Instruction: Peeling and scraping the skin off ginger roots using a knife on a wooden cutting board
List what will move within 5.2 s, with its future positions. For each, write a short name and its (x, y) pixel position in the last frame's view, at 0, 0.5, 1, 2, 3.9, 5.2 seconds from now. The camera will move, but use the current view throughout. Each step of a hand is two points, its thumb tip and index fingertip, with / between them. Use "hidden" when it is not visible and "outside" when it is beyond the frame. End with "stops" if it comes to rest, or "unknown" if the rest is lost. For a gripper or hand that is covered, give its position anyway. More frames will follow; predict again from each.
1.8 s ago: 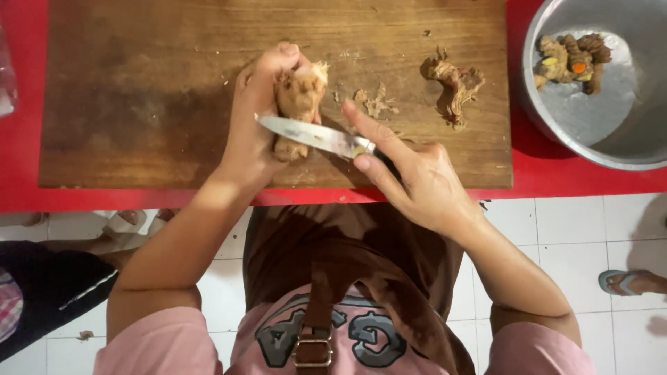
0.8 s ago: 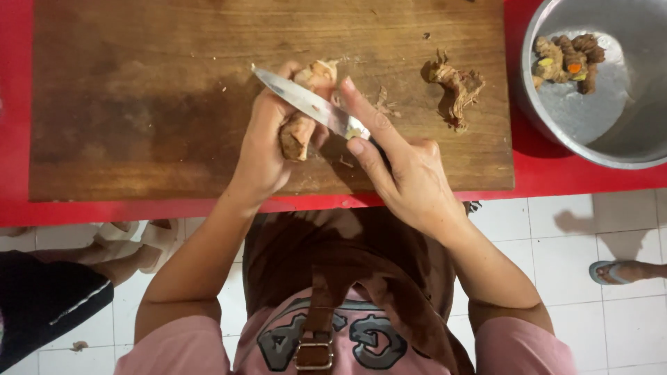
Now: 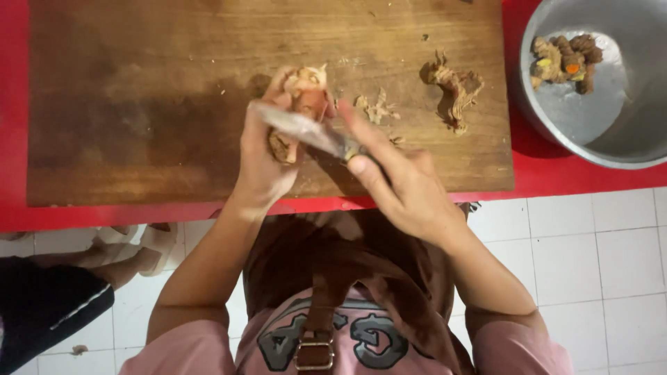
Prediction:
pale pinkish ginger root: (300, 109) (291, 111) (312, 135) (328, 161) (308, 126) (303, 105)
small black-handled kitchen knife: (323, 139) (307, 131) (329, 82) (327, 91) (360, 105) (318, 141)
left hand: (306, 122)/(298, 82) (286, 114)/(291, 76) (294, 100)/(303, 101) (323, 137)/(325, 118) (287, 148)/(329, 140) (268, 94)/(317, 86)
right hand: (359, 157)/(350, 107) (344, 158)/(335, 112) (364, 129)/(353, 78) (352, 139)/(353, 91) (388, 141)/(375, 94) (352, 165)/(357, 101)

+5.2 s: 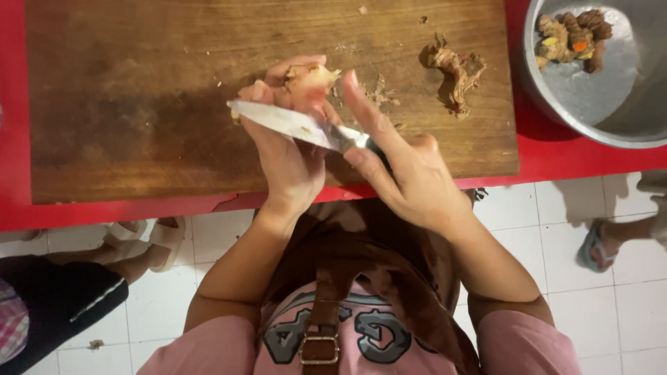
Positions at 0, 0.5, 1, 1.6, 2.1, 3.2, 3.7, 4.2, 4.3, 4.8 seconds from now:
pale pinkish ginger root: (297, 94) (307, 102) (312, 97) (311, 93) (337, 63) (320, 88) (318, 87) (333, 97) (357, 124) (323, 87)
small black-handled kitchen knife: (315, 131) (302, 98) (350, 84) (323, 85) (371, 56) (344, 53) (320, 111) (329, 76) (406, 15) (328, 101)
left hand: (261, 84)/(310, 74) (293, 98)/(320, 87) (289, 73)/(310, 68) (294, 76)/(282, 88) (309, 47)/(315, 47) (292, 74)/(333, 78) (299, 82)/(316, 89) (317, 91)/(343, 106) (330, 111)/(356, 107) (283, 74)/(314, 58)
right hand: (350, 154)/(352, 88) (347, 121)/(339, 77) (378, 117)/(377, 64) (356, 115)/(352, 57) (399, 83)/(379, 54) (373, 103)/(370, 54) (347, 137)/(353, 76) (368, 101)/(362, 60) (403, 66)/(401, 40) (358, 129)/(360, 66)

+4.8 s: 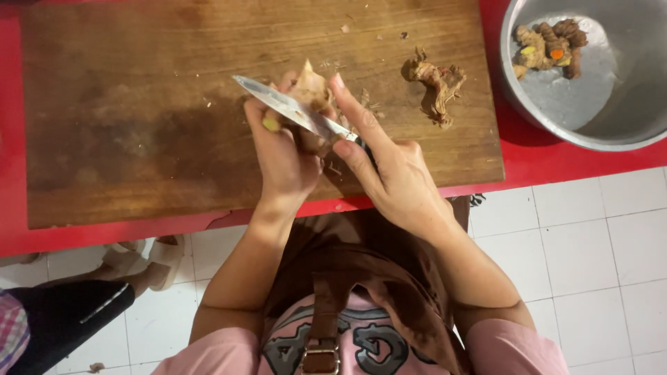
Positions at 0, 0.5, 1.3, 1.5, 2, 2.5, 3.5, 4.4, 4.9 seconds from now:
pale pinkish ginger root: (307, 104) (301, 107) (304, 114) (304, 114) (298, 113) (299, 120) (293, 121) (304, 111) (321, 139)
small black-handled kitchen knife: (310, 120) (333, 76) (306, 132) (303, 131) (297, 128) (308, 89) (324, 107) (339, 81) (321, 106)
left hand: (268, 94)/(298, 77) (272, 89)/(319, 90) (298, 91)/(291, 122) (300, 94)/(288, 127) (268, 96)/(286, 102) (262, 105)/(296, 101) (263, 95)/(302, 90) (268, 73)/(328, 78) (310, 113)/(322, 133)
right hand: (340, 145)/(339, 85) (366, 117)/(358, 69) (330, 148)/(330, 101) (331, 149)/(327, 101) (327, 148)/(321, 94) (339, 126)/(324, 86) (356, 137)/(351, 82) (362, 120)/(357, 74) (348, 133)/(348, 71)

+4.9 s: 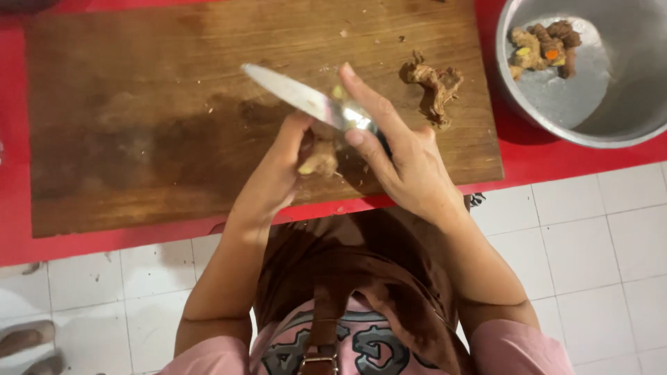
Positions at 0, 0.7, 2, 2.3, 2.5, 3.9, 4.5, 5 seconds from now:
pale pinkish ginger root: (323, 141) (322, 136) (298, 145) (313, 133) (313, 142) (327, 144) (312, 118) (307, 109)
small black-handled kitchen knife: (323, 108) (321, 113) (372, 68) (319, 118) (319, 116) (361, 77) (352, 97) (319, 138)
left hand: (312, 115)/(324, 135) (299, 160)/(328, 106) (253, 92)/(325, 133) (318, 152)/(328, 116) (341, 164)/(327, 125) (337, 137)/(326, 122) (340, 138)/(311, 92) (329, 116)/(322, 88)
right hand: (351, 134)/(350, 73) (354, 136)/(341, 80) (384, 99)/(374, 61) (352, 141)/(345, 84) (352, 137)/(337, 95) (381, 106)/(368, 72) (373, 121)/(343, 100) (350, 160)/(338, 111)

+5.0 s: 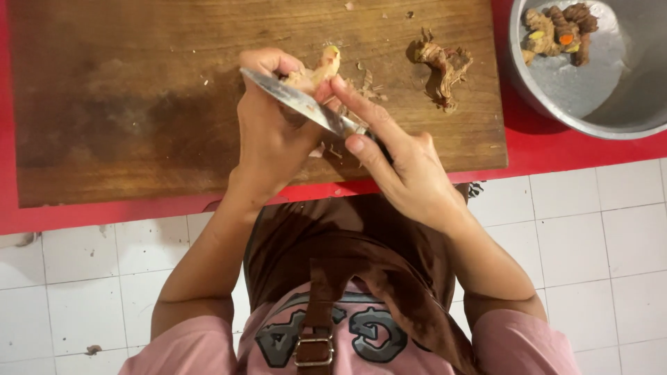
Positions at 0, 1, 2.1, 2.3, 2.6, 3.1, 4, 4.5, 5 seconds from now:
pale pinkish ginger root: (310, 83) (316, 91) (321, 111) (319, 113) (336, 126) (335, 119) (290, 61) (333, 92) (334, 72)
small black-handled kitchen knife: (321, 115) (350, 63) (371, 50) (333, 92) (352, 65) (383, 52) (307, 98) (337, 43) (349, 66)
left hand: (332, 91)/(326, 62) (339, 102)/(304, 73) (333, 127)/(307, 95) (334, 131)/(305, 98) (349, 125)/(335, 119) (355, 140)/(317, 100) (250, 35)/(297, 33) (303, 70)/(326, 80) (318, 73)/(297, 66)
right hand: (352, 139)/(342, 87) (381, 109)/(368, 81) (387, 93)/(384, 62) (368, 120)/(363, 66) (380, 104)/(367, 66) (398, 81)/(386, 43) (344, 125)/(336, 73) (366, 88)/(362, 43) (382, 112)/(363, 62)

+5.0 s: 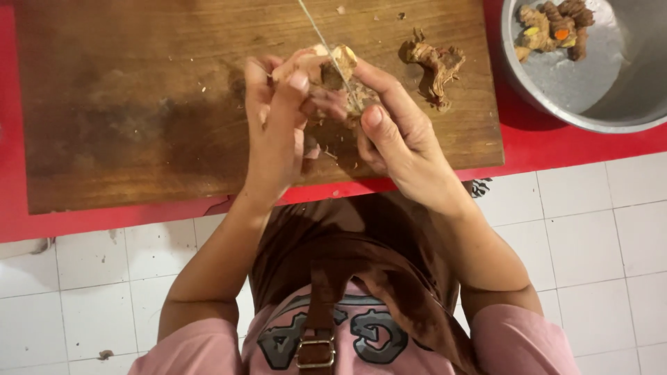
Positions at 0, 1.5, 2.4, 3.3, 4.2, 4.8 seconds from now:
pale pinkish ginger root: (323, 75) (313, 85) (305, 102) (298, 104) (294, 110) (300, 119)
small black-handled kitchen knife: (338, 69) (318, 96) (314, 117) (317, 109) (315, 98) (302, 101)
left hand: (306, 77)/(287, 71) (311, 106)/(314, 93) (313, 114)/(305, 134) (306, 115)/(305, 126) (283, 99)/(306, 55) (286, 101)/(302, 77)
right hand: (371, 113)/(351, 65) (353, 124)/(339, 68) (351, 138)/(335, 83) (356, 131)/(349, 72) (354, 125)/(345, 73) (337, 130)/(321, 80)

